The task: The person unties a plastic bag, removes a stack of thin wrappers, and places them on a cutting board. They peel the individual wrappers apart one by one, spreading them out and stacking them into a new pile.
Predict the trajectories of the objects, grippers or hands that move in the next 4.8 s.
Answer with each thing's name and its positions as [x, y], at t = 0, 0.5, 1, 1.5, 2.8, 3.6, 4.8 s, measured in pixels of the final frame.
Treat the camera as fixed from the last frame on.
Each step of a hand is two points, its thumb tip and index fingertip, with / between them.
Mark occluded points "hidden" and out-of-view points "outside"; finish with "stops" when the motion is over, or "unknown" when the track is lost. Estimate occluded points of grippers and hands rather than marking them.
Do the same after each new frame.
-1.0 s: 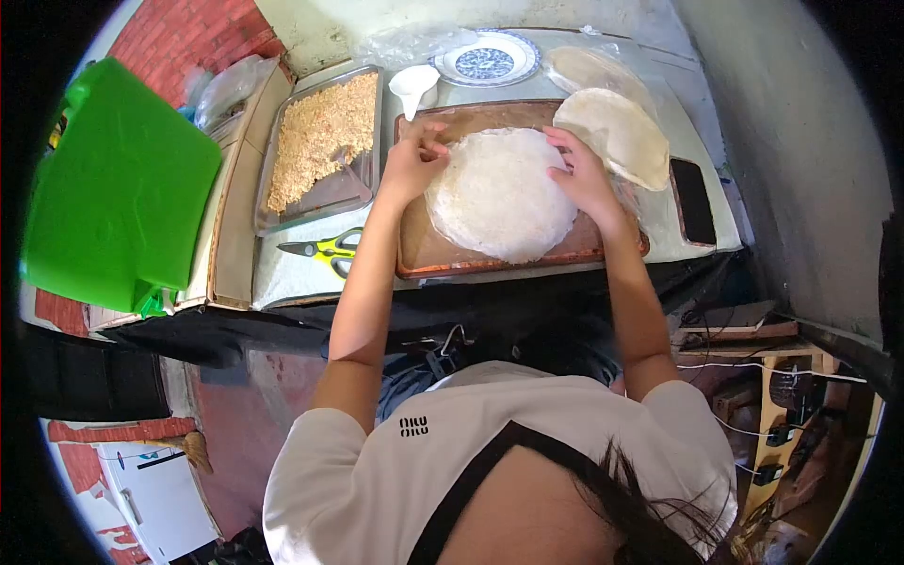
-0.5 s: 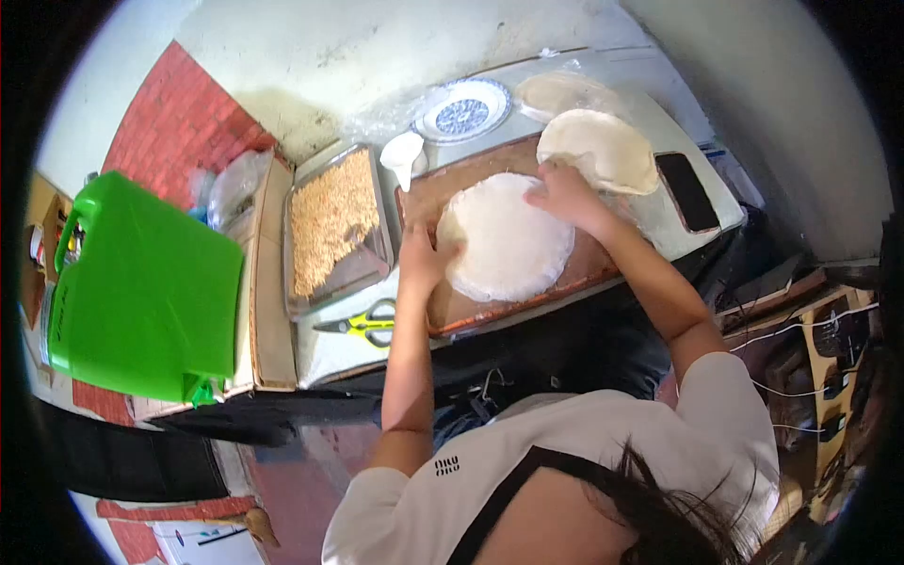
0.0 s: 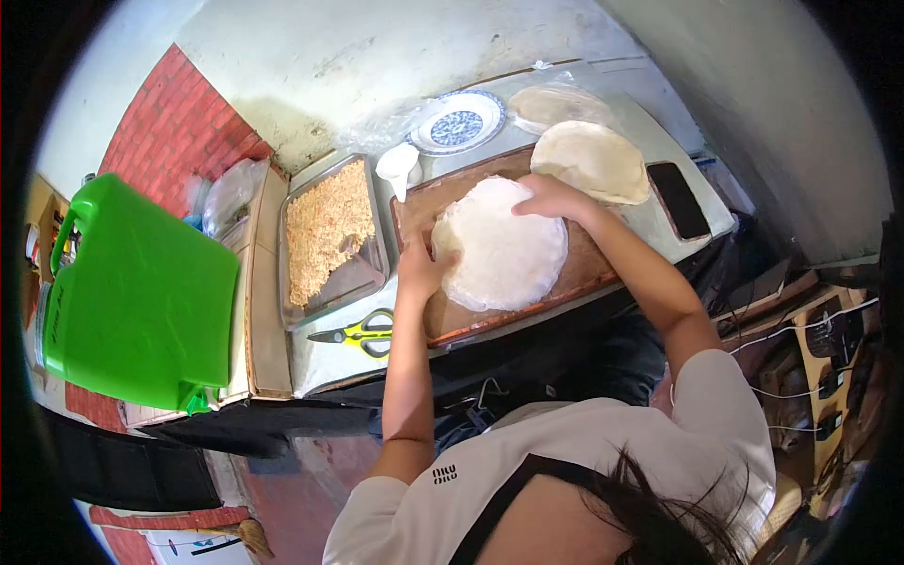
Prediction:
pile of white round wrappers: [500, 244] [481, 220] stops
clear plastic bag: [621, 215] [572, 200] [593, 207] [595, 204] [602, 220] [606, 231] [613, 232]
left hand: [456, 256]/[430, 229] [435, 238]/[409, 213] [403, 293]/[401, 275] [399, 295]/[399, 279] [589, 232]/[578, 194] [585, 235]/[569, 204] [586, 238]/[587, 208]
right hand: [514, 213]/[512, 198] [544, 159]/[536, 152] [604, 198]/[605, 185] [604, 195]/[602, 192] [591, 210]/[585, 196] [586, 201]/[592, 200] [599, 205]/[600, 198]

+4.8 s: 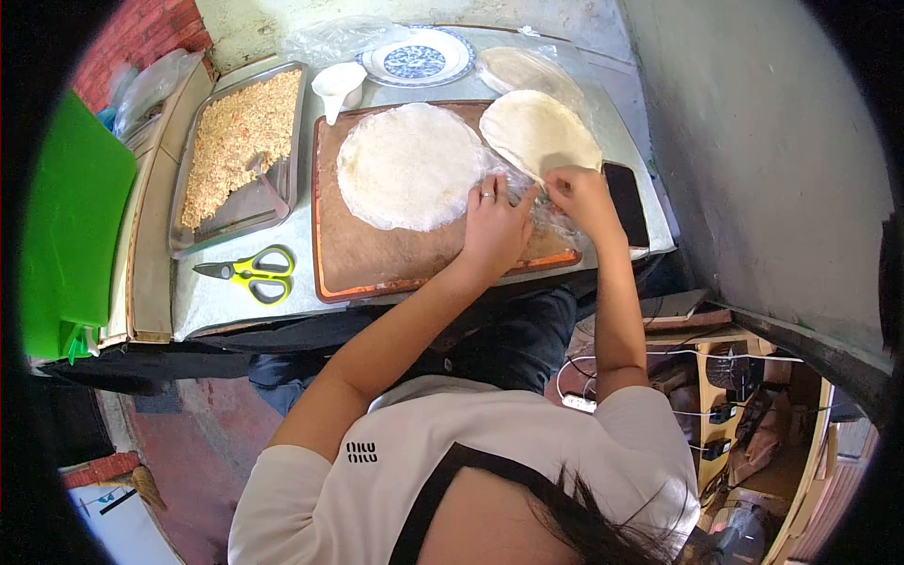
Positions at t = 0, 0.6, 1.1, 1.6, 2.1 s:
thin round wrapper: [540, 136] [538, 137] [538, 134] [542, 140] [634, 37]
left hand: [525, 216]/[536, 185] [525, 216]/[539, 187] [539, 204]/[528, 169] [538, 201]/[520, 164] [536, 203]/[518, 166]
right hand: [550, 186]/[552, 180] [557, 164]/[560, 161] [555, 168]/[554, 158] [572, 116]/[577, 119] [684, 17]/[690, 20]

